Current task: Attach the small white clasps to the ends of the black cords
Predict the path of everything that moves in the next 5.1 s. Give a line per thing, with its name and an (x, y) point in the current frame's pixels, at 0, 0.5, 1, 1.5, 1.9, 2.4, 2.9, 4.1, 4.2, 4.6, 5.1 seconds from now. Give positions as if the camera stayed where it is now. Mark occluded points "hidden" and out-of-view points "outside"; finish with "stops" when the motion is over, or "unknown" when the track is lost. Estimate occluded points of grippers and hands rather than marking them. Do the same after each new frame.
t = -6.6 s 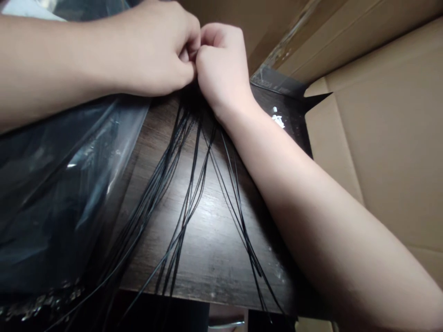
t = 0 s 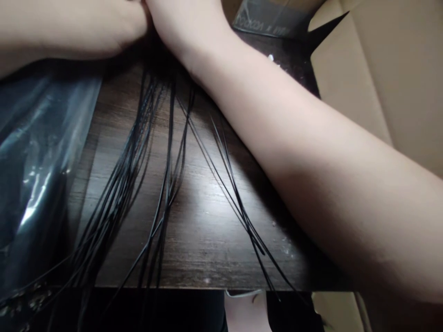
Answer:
thin black cord: hidden hidden hidden hidden hidden hidden hidden (112, 143) (113, 146) (127, 147) (132, 151)

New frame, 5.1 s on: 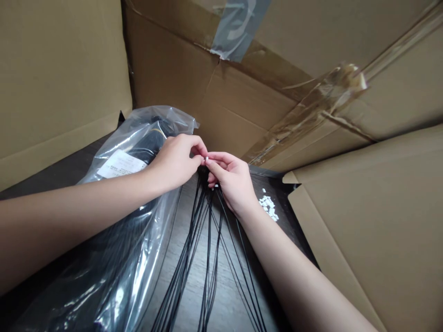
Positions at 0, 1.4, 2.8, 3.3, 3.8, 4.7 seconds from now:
thin black cord: (185, 247) (173, 250) (178, 251) (178, 250) (176, 249) (182, 249)

